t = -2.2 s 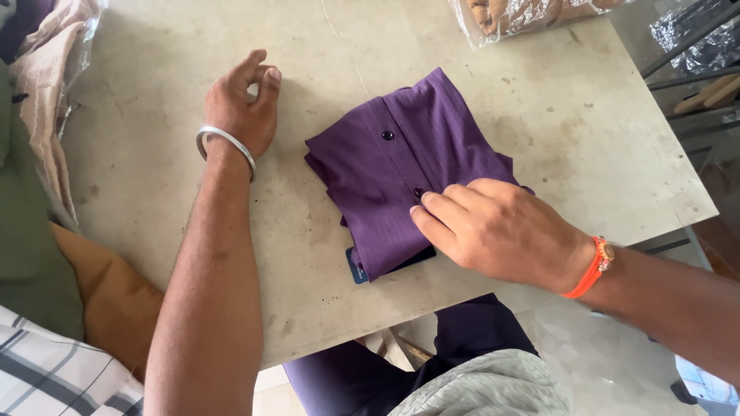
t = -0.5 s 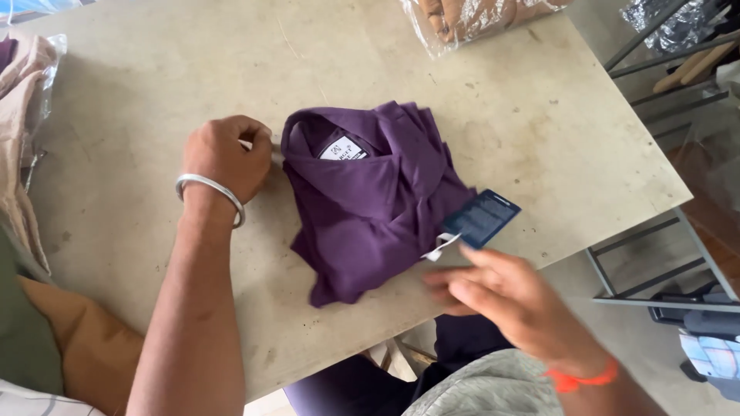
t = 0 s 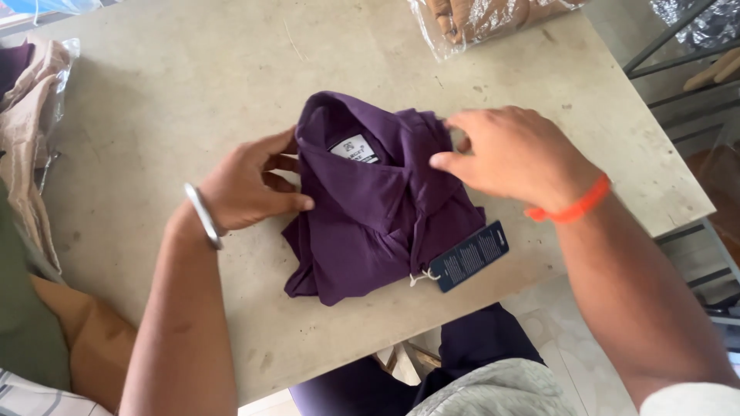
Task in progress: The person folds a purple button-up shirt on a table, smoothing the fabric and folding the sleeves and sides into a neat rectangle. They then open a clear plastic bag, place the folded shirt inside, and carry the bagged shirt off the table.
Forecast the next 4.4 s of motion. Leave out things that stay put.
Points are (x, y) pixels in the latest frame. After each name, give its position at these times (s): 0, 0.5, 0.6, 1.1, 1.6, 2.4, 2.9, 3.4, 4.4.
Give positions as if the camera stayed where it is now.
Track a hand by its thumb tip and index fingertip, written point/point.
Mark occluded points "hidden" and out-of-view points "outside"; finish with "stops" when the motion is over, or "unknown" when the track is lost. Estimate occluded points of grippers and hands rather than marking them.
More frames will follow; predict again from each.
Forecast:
purple button-up shirt: (379, 202) (374, 197) (373, 184) (374, 182) (381, 186) (377, 181) (380, 183) stops
left hand: (314, 202)/(307, 130) (296, 189)/(303, 132) (292, 174)/(292, 121) (336, 206)/(295, 181) (314, 220)/(313, 191) (295, 153)/(297, 137) (311, 155)/(310, 117) (338, 186)/(373, 157) (322, 178)/(334, 164)
right hand: (440, 154)/(457, 140) (434, 176)/(407, 91) (432, 164)/(412, 81) (454, 225)/(484, 208) (483, 216)/(521, 209) (449, 127)/(467, 140) (437, 102)/(449, 104) (427, 147)/(435, 147) (429, 142)/(433, 146)

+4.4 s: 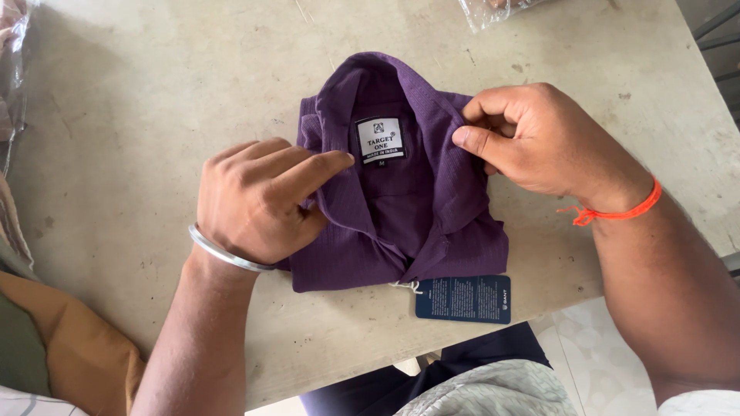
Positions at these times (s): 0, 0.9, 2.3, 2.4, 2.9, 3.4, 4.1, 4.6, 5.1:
purple button-up shirt: (393, 188) (392, 188) (392, 178) (393, 172) (390, 167) (373, 176) (391, 145) (396, 140) (387, 148)
left hand: (326, 173)/(341, 159) (309, 172)/(316, 113) (322, 147)/(324, 117) (323, 139)/(321, 109) (385, 194)/(386, 122) (368, 171)/(332, 109) (318, 129)/(279, 83) (324, 112)/(310, 94) (286, 121)/(277, 58)
right hand: (457, 138)/(461, 141) (474, 132)/(452, 116) (455, 112)/(459, 74) (455, 100)/(456, 71) (424, 135)/(425, 72) (378, 193)/(386, 111) (463, 74)/(478, 14) (449, 97)/(465, 69) outside

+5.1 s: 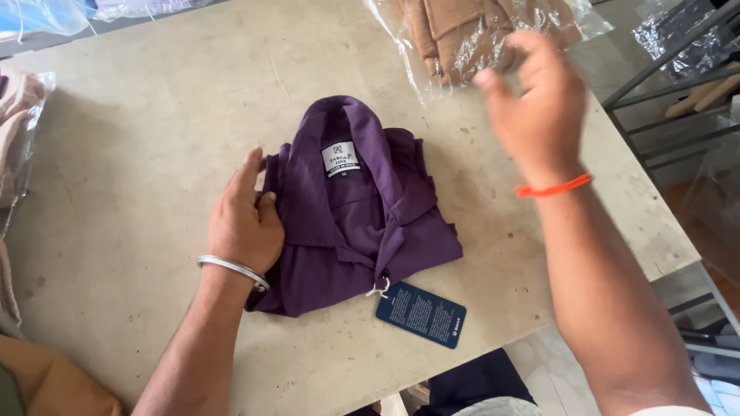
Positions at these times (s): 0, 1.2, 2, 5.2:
clear plastic bag: (480, 35) (471, 28) (473, 27) (554, 336)
folded brown garment: (480, 29) (474, 25) (466, 24) (548, 363)
left hand: (262, 198)/(255, 149) (383, 254)/(350, 184) (379, 249)/(347, 183) (384, 258)/(355, 187)
right hand: (482, 71)/(509, 48) (440, 110)/(479, 30) (440, 100)/(465, 36) (645, 292)/(636, 282)

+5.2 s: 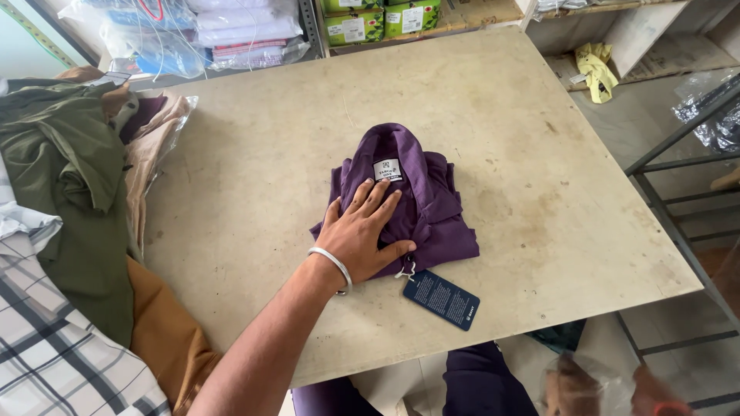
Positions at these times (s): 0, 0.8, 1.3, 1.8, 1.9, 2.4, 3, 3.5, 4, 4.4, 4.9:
purple button-up shirt: (399, 208) (399, 208) (399, 208) (399, 208) (399, 208) (399, 208) (399, 208) (399, 208) (399, 208) (389, 220) (480, 198)
clear plastic bag: (592, 384) hidden hidden hidden hidden (493, 341) (339, 115) (322, 114) (316, 110) (287, 129) (301, 127)
folded brown garment: (572, 391) (540, 356) stops
left hand: (414, 248)/(397, 191) (417, 245)/(398, 190) (424, 245)/(405, 190) (416, 244)/(403, 191) (398, 225)/(392, 176) (288, 283)/(408, 238) (281, 196)/(264, 121) (266, 169)/(275, 135) (331, 208)/(325, 169) (277, 191)/(277, 176) (308, 204)/(300, 178)

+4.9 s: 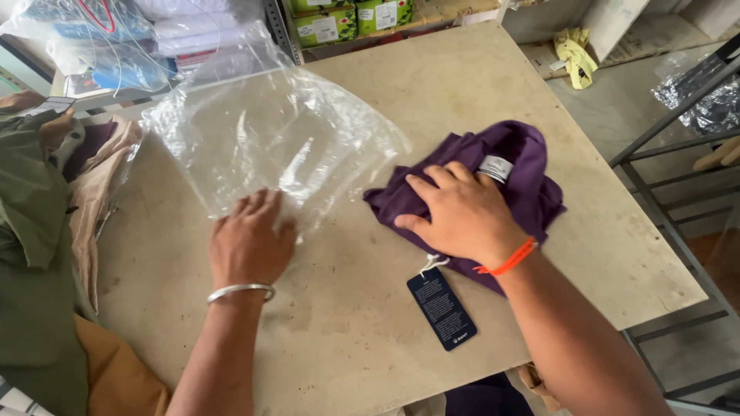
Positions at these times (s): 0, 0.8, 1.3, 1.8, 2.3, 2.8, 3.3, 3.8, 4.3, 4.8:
purple button-up shirt: (472, 202) (473, 215) (458, 231) (444, 239) (446, 196) (450, 181) (454, 178) (439, 179) (414, 184) (415, 187)
clear plastic bag: (272, 133) (293, 144) (295, 143) (298, 142) (276, 137) (260, 129) (265, 131) (269, 143) (246, 158) (233, 160)
left hand: (286, 218)/(275, 189) (303, 218)/(302, 203) (300, 208)/(298, 193) (302, 211)/(300, 194) (318, 220)/(301, 197) (299, 215)/(267, 187) (281, 205)/(272, 179) (319, 212)/(310, 187) (324, 256)/(304, 199) (314, 250)/(294, 198)
right hand: (399, 217)/(411, 172) (511, 166)/(535, 124) (481, 196)/(465, 169) (470, 204)/(450, 178) (470, 160)/(470, 133) (391, 248)/(390, 192) (418, 184)/(419, 154) (385, 186)/(378, 161) (356, 219)/(353, 179) (415, 253)/(382, 209)

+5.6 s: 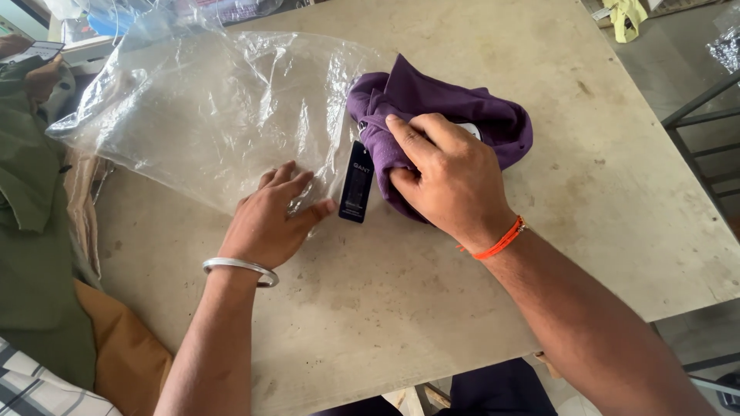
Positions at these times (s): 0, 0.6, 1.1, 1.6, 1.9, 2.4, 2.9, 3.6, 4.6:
purple button-up shirt: (434, 136) (437, 176) (529, 288) (535, 258) (526, 249) (500, 249) (549, 295) (433, 272) (394, 283)
clear plastic bag: (220, 116) (242, 152) (235, 260) (235, 276) (244, 278) (237, 267) (254, 274) (220, 286) (219, 306)
left hand: (330, 208)/(307, 171) (373, 266)/(358, 225) (335, 396)/(341, 347) (380, 362)/(351, 307) (363, 357)/(348, 312) (358, 348)/(348, 304) (361, 344)/(346, 299) (325, 335)/(318, 290) (353, 369)/(342, 319)
right hand: (401, 160)/(388, 119) (417, 224)/(401, 180) (514, 389)/(492, 338) (491, 291)/(479, 219) (531, 239)/(556, 159) (551, 215)/(557, 173) (585, 259)/(546, 204) (495, 244)/(478, 224) (445, 246)/(432, 218)

